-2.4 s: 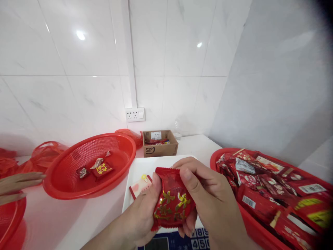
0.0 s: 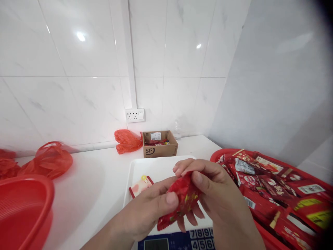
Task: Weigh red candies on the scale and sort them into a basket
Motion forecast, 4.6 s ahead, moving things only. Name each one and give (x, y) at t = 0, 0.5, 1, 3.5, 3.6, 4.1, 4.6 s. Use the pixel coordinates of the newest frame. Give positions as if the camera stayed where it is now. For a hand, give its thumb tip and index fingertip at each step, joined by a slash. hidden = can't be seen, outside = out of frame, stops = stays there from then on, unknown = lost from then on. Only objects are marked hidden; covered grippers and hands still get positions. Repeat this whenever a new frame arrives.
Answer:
large red snack packet with gold characters: (180, 199) (190, 206) (190, 207) (182, 179) (182, 179) (172, 181) (164, 183)
left hand: (176, 189)/(202, 205) (193, 248)/(209, 207) (190, 248)/(214, 207) (166, 188)/(156, 156) (165, 187)/(160, 156) (149, 169)/(155, 146) (161, 184)/(150, 151)

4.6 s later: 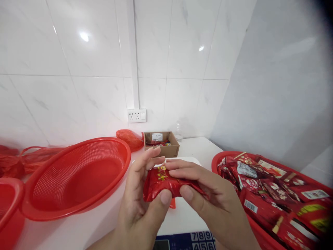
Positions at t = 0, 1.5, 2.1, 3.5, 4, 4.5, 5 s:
large red snack packet with gold characters: (168, 184) (157, 186) (171, 210) (177, 184) (170, 187) (176, 180) (183, 173)
left hand: (165, 185)/(155, 152) (138, 173)/(140, 141) (162, 177)/(175, 161) (160, 169)/(173, 158) (178, 192)/(158, 153) (168, 175)/(160, 151) (132, 171)/(120, 143)
right hand: (176, 185)/(169, 174) (183, 240)/(170, 185) (180, 174)/(176, 186) (196, 172)/(190, 173) (179, 181)/(174, 167) (183, 174)/(177, 173) (220, 218)/(216, 203)

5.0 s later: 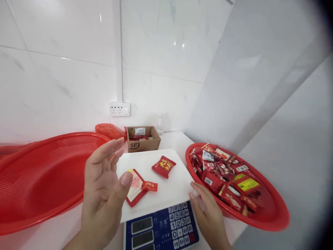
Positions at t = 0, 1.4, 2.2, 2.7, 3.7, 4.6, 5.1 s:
shiny red candy with gold emblem: hidden hidden hidden (235, 172) (185, 187) (177, 194) (178, 186)
red candy with cartoon face: hidden hidden hidden (209, 192) (160, 224) (156, 220) (159, 222)
left hand: (129, 168)/(117, 144) (206, 180)/(205, 172) (211, 171)/(209, 167) (237, 174)/(217, 172) (173, 188)/(184, 180) (167, 182)/(167, 167) (172, 182)/(174, 168)
right hand: (190, 193)/(188, 184) (212, 247)/(202, 240) (261, 238)/(253, 233) (241, 191)/(221, 182) (181, 199)/(181, 225) (173, 191)/(178, 218) (176, 185)/(179, 206)

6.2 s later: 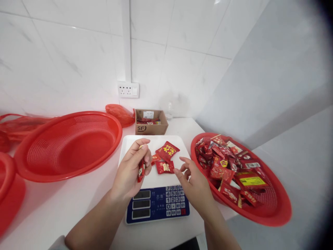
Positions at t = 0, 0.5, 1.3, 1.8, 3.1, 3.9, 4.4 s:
red candy with cartoon face: (141, 171) (162, 181) (185, 196) (186, 200) (186, 183) (180, 192) (180, 193)
left hand: (151, 144)/(149, 143) (165, 157)/(166, 156) (179, 187)/(179, 212) (181, 188)/(183, 211) (184, 190)/(179, 204) (187, 216)/(186, 182) (191, 218)/(188, 189)
right hand: (175, 169)/(176, 161) (162, 181)/(165, 197) (174, 208)/(173, 178) (170, 205)/(172, 186) (193, 193)/(186, 179) (190, 199)/(177, 183) (189, 198)/(187, 205)

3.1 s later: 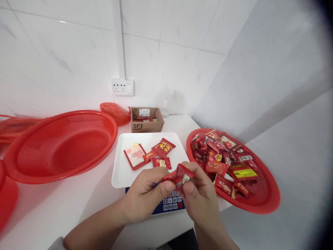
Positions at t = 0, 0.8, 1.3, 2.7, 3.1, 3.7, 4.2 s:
red candy with cartoon face: (180, 177) (173, 186) (173, 187) (175, 177) (175, 180) (172, 175) (165, 168)
left hand: (177, 183)/(173, 197) (179, 208)/(178, 176) (183, 210)/(181, 182) (182, 194)/(176, 171) (176, 179)/(178, 178) (174, 176)/(175, 175) (137, 148)/(140, 145)
right hand: (186, 185)/(179, 173) (182, 192)/(171, 177) (182, 191)/(181, 198) unknown

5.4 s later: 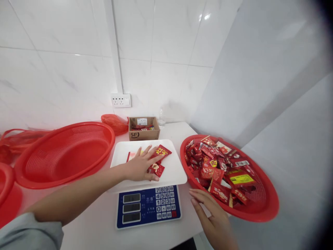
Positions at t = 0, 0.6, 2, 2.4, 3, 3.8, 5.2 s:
small dark red candy: hidden hidden hidden hidden hidden (151, 191) (157, 177)
left hand: (159, 180)/(163, 155) (121, 176)/(125, 163) (99, 249)/(110, 236) (110, 223)/(118, 214) (120, 204)/(126, 200) (150, 197)/(154, 183) (133, 174)/(134, 156)
right hand: (193, 199)/(188, 194) (208, 184)/(201, 179) unknown

